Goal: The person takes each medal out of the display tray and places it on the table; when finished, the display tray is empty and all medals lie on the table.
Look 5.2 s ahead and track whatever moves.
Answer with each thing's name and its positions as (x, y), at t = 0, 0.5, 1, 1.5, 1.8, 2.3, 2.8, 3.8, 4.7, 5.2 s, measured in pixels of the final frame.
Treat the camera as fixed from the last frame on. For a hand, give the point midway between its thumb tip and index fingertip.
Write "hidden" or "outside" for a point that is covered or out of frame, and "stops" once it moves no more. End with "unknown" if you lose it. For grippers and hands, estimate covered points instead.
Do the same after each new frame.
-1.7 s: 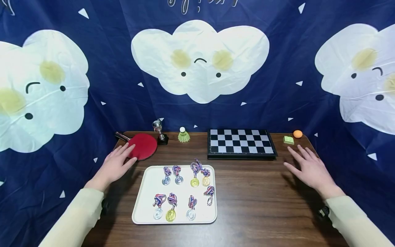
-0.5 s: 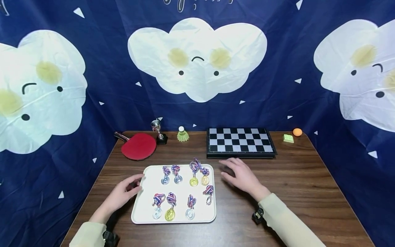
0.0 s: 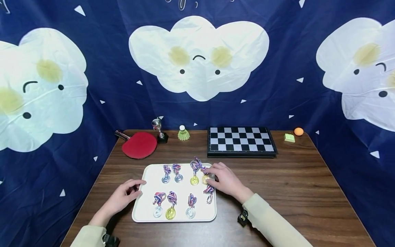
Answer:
bronze medal with striped ribbon: (205, 177) (205, 173) (206, 176) (206, 176) (206, 176) (214, 172) (229, 174) stops
right hand: (200, 177) (197, 180) (199, 180) (199, 180) (199, 179) (207, 175) (222, 178) (220, 180) (200, 213) (200, 214)

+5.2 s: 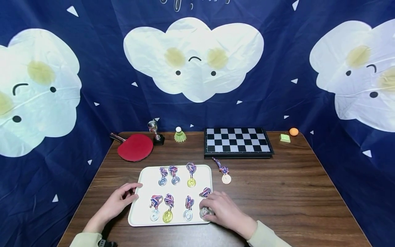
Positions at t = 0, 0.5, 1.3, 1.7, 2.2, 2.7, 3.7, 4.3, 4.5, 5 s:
silver medal with striped ribbon: (204, 207) (203, 208) (226, 180) (242, 173) stops
gold medal with striped ribbon: (191, 179) (191, 179) (191, 179) (191, 179) (191, 179) (191, 179) (192, 179) (191, 181) (191, 181) (206, 175)
right hand: (197, 216) (195, 213) (221, 185) (237, 177) (236, 176) (219, 174) (184, 184) (183, 185) (184, 185) (200, 180)

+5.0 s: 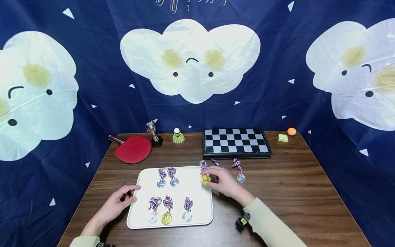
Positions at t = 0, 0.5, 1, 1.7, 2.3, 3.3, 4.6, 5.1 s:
gold medal with striped ribbon: (205, 176) (243, 170) (256, 173) stops
silver medal with striped ribbon: (188, 213) (188, 213) (188, 213) (188, 213) (188, 213) (186, 213) (188, 209) (222, 187)
right hand: (198, 181) (236, 174) (249, 176) (243, 175) (188, 215) (179, 219) (182, 214) (217, 192)

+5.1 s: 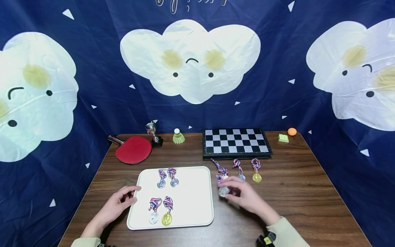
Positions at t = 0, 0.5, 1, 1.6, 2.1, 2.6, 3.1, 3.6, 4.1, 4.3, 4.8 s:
silver medal with striped ribbon: (223, 187) (269, 174) (273, 175) stops
silver medal with striped ribbon: (173, 179) (173, 179) (173, 179) (173, 179) (173, 179) (173, 178) (174, 179) (177, 180) (193, 182) (209, 186) (227, 203)
right hand: (218, 193) (264, 178) (270, 178) (225, 171) (175, 183) (166, 184) (167, 185) (170, 184) (186, 187) (201, 191) (220, 207)

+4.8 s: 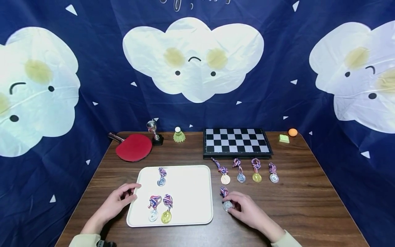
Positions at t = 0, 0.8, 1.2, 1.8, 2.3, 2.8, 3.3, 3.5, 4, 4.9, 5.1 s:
gold medal with striped ribbon: (167, 213) (167, 213) (167, 213) (167, 213) (166, 213) (169, 211) (209, 195) (228, 192) (243, 196) stops
right hand: (220, 206) (215, 203) (175, 211) (160, 219) (160, 219) (163, 215) (203, 200) (224, 197) (238, 200) (203, 191) (175, 200)

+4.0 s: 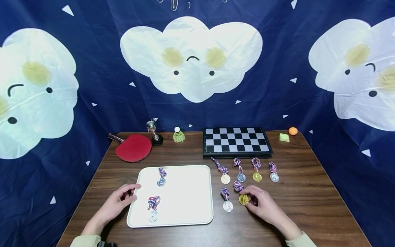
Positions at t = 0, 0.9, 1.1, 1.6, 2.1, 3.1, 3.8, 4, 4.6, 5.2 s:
silver medal with striped ribbon: (154, 212) (154, 212) (154, 212) (151, 211) (151, 211) (152, 212) (186, 193) (206, 186) (255, 191) (260, 197)
right hand: (239, 200) (202, 191) (175, 200) (142, 216) (144, 219) (146, 217) (181, 199) (201, 191) (251, 192) (257, 200)

